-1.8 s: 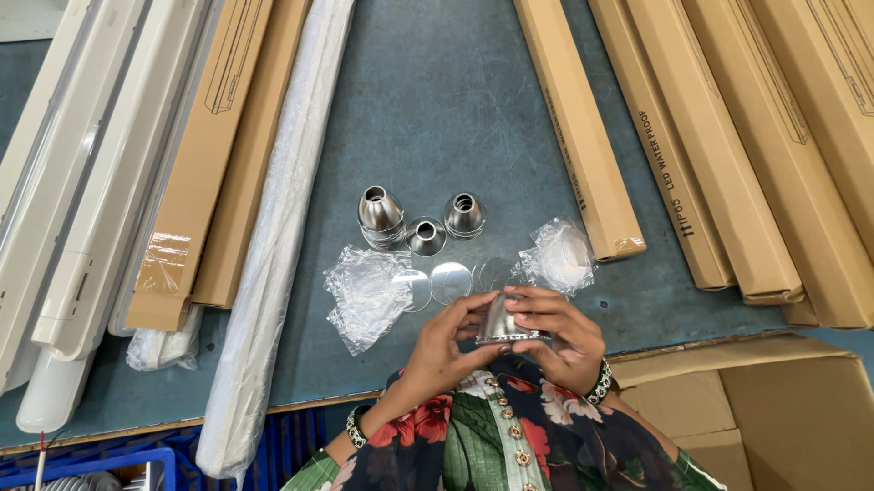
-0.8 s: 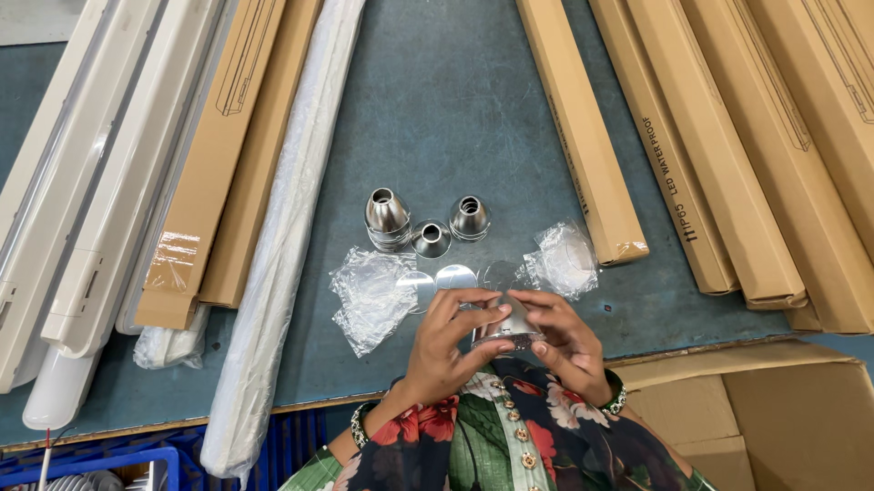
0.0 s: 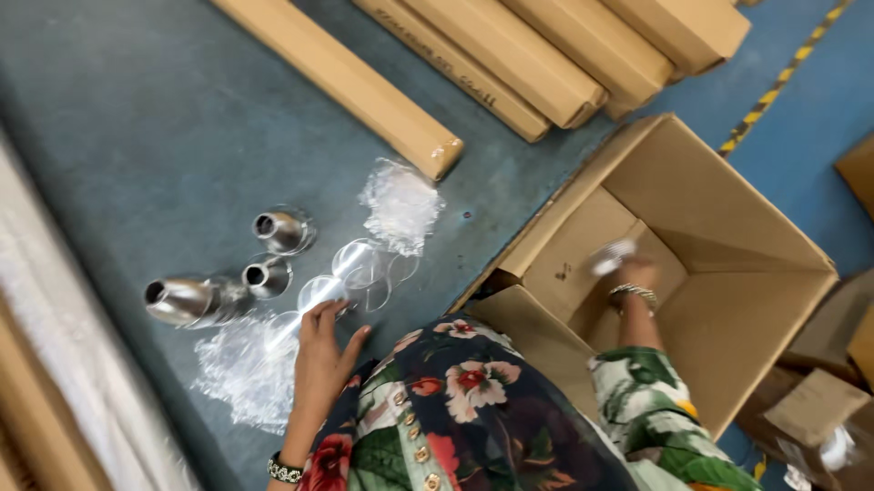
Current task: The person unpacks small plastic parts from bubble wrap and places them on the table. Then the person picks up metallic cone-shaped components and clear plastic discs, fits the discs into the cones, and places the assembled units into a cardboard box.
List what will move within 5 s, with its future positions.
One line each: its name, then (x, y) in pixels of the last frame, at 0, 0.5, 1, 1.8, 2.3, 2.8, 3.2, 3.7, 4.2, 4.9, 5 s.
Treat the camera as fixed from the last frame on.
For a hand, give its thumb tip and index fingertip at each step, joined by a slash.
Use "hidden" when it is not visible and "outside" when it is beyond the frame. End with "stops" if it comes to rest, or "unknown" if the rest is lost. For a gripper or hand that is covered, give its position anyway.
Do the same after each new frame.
metallic reflector cone: (279, 229) (279, 229) (279, 229) (312, 226) (352, 162) (400, 209) (380, 258) (361, 265) (372, 273) (364, 294) (365, 295)
metallic reflector cone: hidden hidden hidden hidden (278, 236) (247, 283) stops
clear plastic disc: (322, 296) (322, 296) (322, 296) (322, 296) (322, 296) (325, 302) (320, 305) (319, 325) (329, 317) (347, 310) (348, 311)
left hand: (369, 329)/(344, 298) (386, 318)/(362, 268) (391, 301)/(364, 270) (326, 269)/(255, 231) (332, 241)/(279, 216) (322, 308)/(294, 293) (310, 311)/(304, 309) (339, 336)/(326, 331) (349, 329)/(296, 298) (352, 355)/(309, 306) (353, 355)/(309, 306)
right hand: (632, 251)/(631, 258) (623, 202)/(627, 196) (297, 269)/(259, 229) (302, 258)/(281, 217) (357, 149)/(345, 157) (415, 194)/(403, 208) (390, 241)/(382, 257) (376, 254)/(340, 268) (379, 259)/(336, 278) (373, 325)/(353, 274) (375, 328)/(353, 275)

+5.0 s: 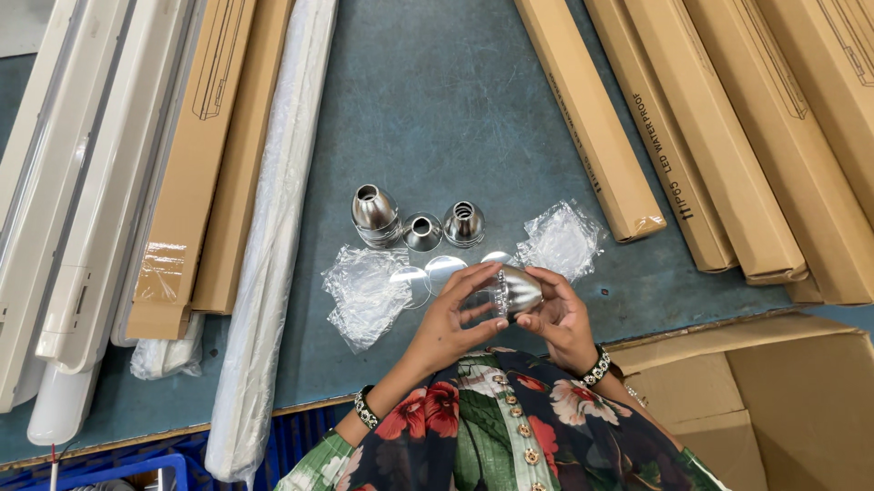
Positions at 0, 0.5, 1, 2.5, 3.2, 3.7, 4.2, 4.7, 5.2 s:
metallic reflector cone: (518, 292) (513, 295) (505, 303) (510, 315) (511, 311) (507, 307) (560, 302) (694, 387) (631, 446)
clear plastic disc: (500, 293) (495, 299) (490, 304) (509, 321) (509, 312) (507, 307) (563, 301) (698, 387) (632, 445)
left hand: (502, 326)/(498, 268) (501, 329)/(498, 270) (500, 338)/(491, 266) (500, 323)/(494, 286) (498, 330)/(489, 283) (493, 317)/(490, 277) (483, 293)/(491, 277) (514, 302)/(520, 293) (486, 313)/(483, 294)
right hand: (523, 320)/(527, 270) (519, 323)/(522, 274) (516, 329)/(518, 276) (538, 318)/(538, 296) (535, 294)/(525, 279) (535, 293)/(521, 279) (582, 309)/(574, 289) (704, 406)/(710, 400) (630, 439)/(645, 429)

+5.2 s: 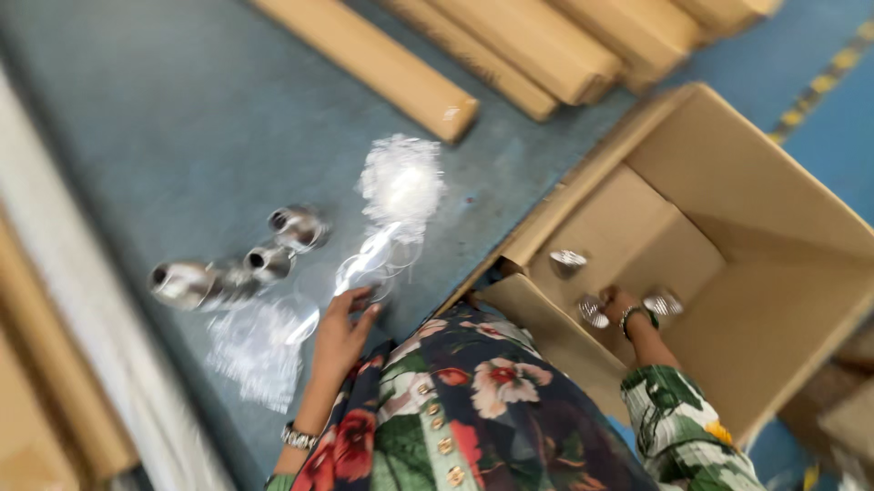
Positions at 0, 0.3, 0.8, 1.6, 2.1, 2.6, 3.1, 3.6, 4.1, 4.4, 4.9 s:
metallic reflector cone: (296, 225) (296, 225) (296, 225) (315, 230) (334, 221) (346, 271) (351, 294) (347, 312) (358, 320) stops
clear plastic disc: (332, 281) (332, 281) (324, 290) (283, 336) (310, 314) (297, 319) (319, 330) (335, 336) (346, 341) (349, 338) (352, 322)
left hand: (377, 305)/(368, 287) (355, 315)/(334, 297) (339, 310)/(311, 269) (271, 363)/(259, 324) (301, 341)/(285, 315) (293, 330)/(287, 314) (330, 354)/(291, 299) (355, 388)/(302, 336) (361, 382)/(305, 344) (362, 378)/(309, 339) (371, 358)/(323, 317)
right hand: (589, 306)/(599, 287) (602, 279)/(598, 266) (458, 190)/(460, 188) (314, 243)/(290, 208) (327, 244)/(327, 198) (352, 243)/(322, 255) (349, 308)/(327, 264) (358, 326)/(341, 277) (366, 326)/(350, 283) (372, 321)/(358, 280) (358, 317)/(342, 277)

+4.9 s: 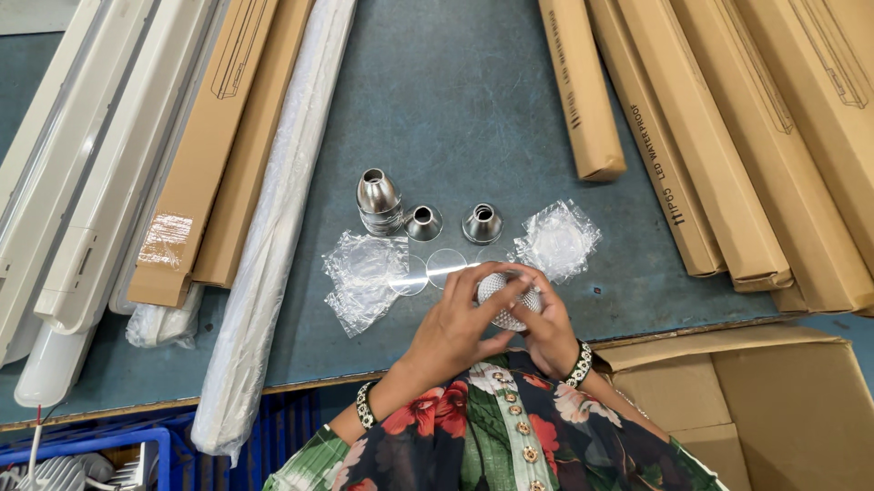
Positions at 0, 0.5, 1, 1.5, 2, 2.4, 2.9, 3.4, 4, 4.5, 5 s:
metallic reflector cone: (508, 300) (516, 298) (523, 310) (508, 314) (514, 320) (523, 312) (523, 317) (661, 397) hidden hidden hidden
clear plastic disc: (507, 301) (516, 305) (524, 318) (505, 324) (514, 330) (523, 323) (522, 325) (661, 397) hidden hidden hidden
clear plastic disc: (447, 267) (447, 267) (447, 267) (447, 267) (447, 267) (447, 267) (447, 267) (447, 267) (450, 269) (446, 266) (467, 281)
left hand: (508, 337)/(522, 279) (505, 317)/(500, 268) (514, 326)/(510, 274) (510, 320)/(514, 283) (530, 344)/(522, 296) (526, 333)/(526, 294) (527, 310)/(538, 279) (416, 275)/(404, 253) (441, 299)/(452, 253) (449, 293)/(451, 244) (455, 307)/(454, 253)
right hand: (509, 302)/(507, 266) (518, 306)/(515, 266) (530, 307)/(535, 292) (519, 330)/(522, 293) (517, 347)/(526, 301) (522, 336)/(529, 304) (523, 337)/(529, 285) (698, 384)/(703, 397) (780, 343)/(783, 339) (475, 238)/(473, 208) (492, 244)/(500, 211)

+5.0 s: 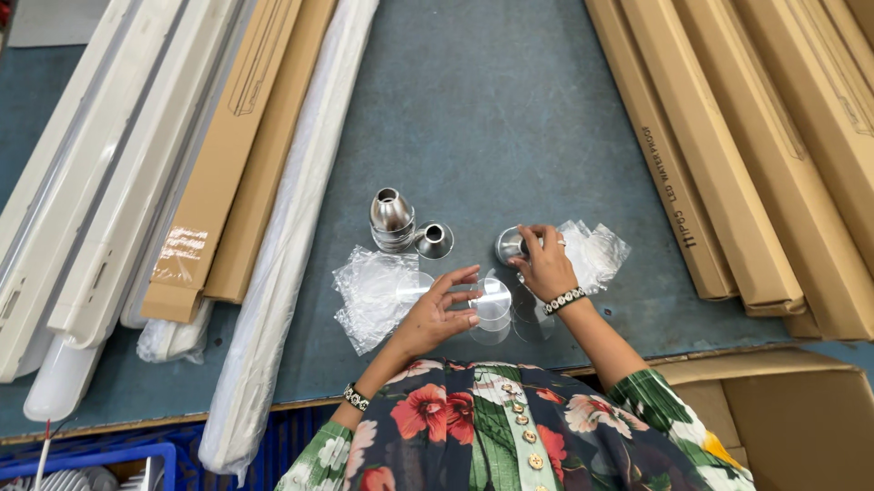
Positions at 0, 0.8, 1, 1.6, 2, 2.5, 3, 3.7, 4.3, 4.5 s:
metallic reflector cone: (516, 245) (519, 308) (523, 311) (524, 322) (526, 322) (526, 322) (517, 320) (544, 340) (538, 349) (542, 334)
clear plastic disc: (489, 299) (506, 311) (509, 313) (514, 324) (515, 324) (516, 324) (513, 321) (543, 351) (540, 363) (547, 347)
left hand: (474, 324)/(475, 269) (508, 344)/(513, 280) (508, 349)/(514, 285) (512, 357)/(524, 298) (515, 360)/(525, 301) (514, 360)/(525, 301) (512, 359)/(533, 309) (531, 361)/(534, 301) (539, 380)/(536, 325) (535, 365)/(522, 306)
right hand: (511, 260)/(520, 228) (538, 322)/(527, 280) (542, 328)/(533, 285) (546, 313)/(525, 298) (547, 315)/(527, 299) (546, 314)/(526, 298) (530, 340)/(523, 297) (544, 344)/(543, 317) (555, 353)/(549, 336) (566, 335)/(557, 318)

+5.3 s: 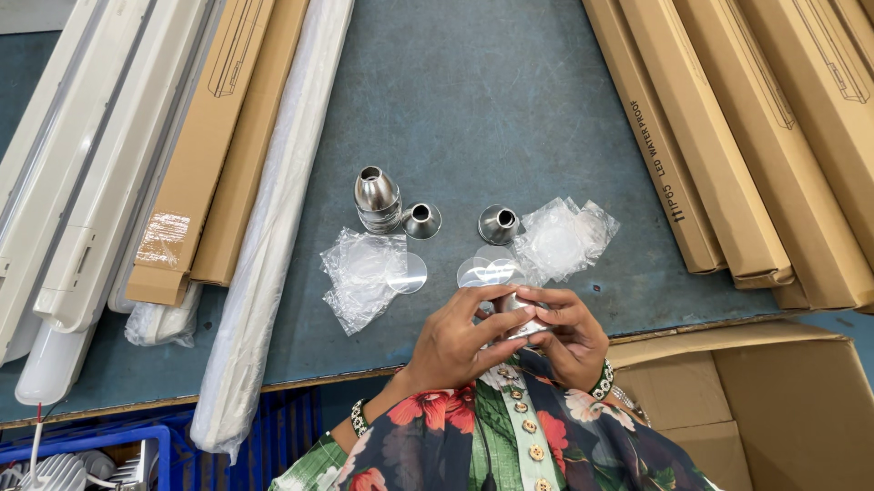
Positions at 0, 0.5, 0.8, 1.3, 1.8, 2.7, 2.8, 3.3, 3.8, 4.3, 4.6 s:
metallic reflector cone: (519, 316) (505, 312) (512, 314) (801, 356) hidden hidden hidden hidden hidden hidden hidden
metallic reflector cone: (422, 220) (422, 220) (422, 220) (422, 220) (437, 216) (559, 301) (584, 297) (639, 331) (565, 329) (569, 337) (594, 332)
clear plastic disc: (523, 330) (503, 323) (508, 329) (801, 356) hidden hidden hidden hidden hidden hidden hidden
clear plastic disc: hidden hidden hidden hidden hidden hidden hidden (515, 280) (527, 277) (504, 288) (520, 313)
left hand: (522, 344)/(529, 310) (467, 309)/(490, 285) (470, 313)/(493, 291) (449, 281)/(453, 268) (440, 235)/(428, 215) (521, 292)/(532, 300) (525, 301)/(519, 283) (521, 302)/(533, 269) (504, 253)/(534, 246) (475, 274)/(499, 250) (495, 307)/(507, 291)
right hand: (534, 335)/(538, 312) (518, 340)/(533, 297) (524, 342)/(534, 311) (819, 371)/(830, 373) (704, 409)/(715, 411) (546, 333)/(581, 282) (571, 324)/(605, 285) (630, 351)/(652, 325) (559, 364)/(576, 306) (576, 377)/(577, 300) (644, 356)/(565, 295)

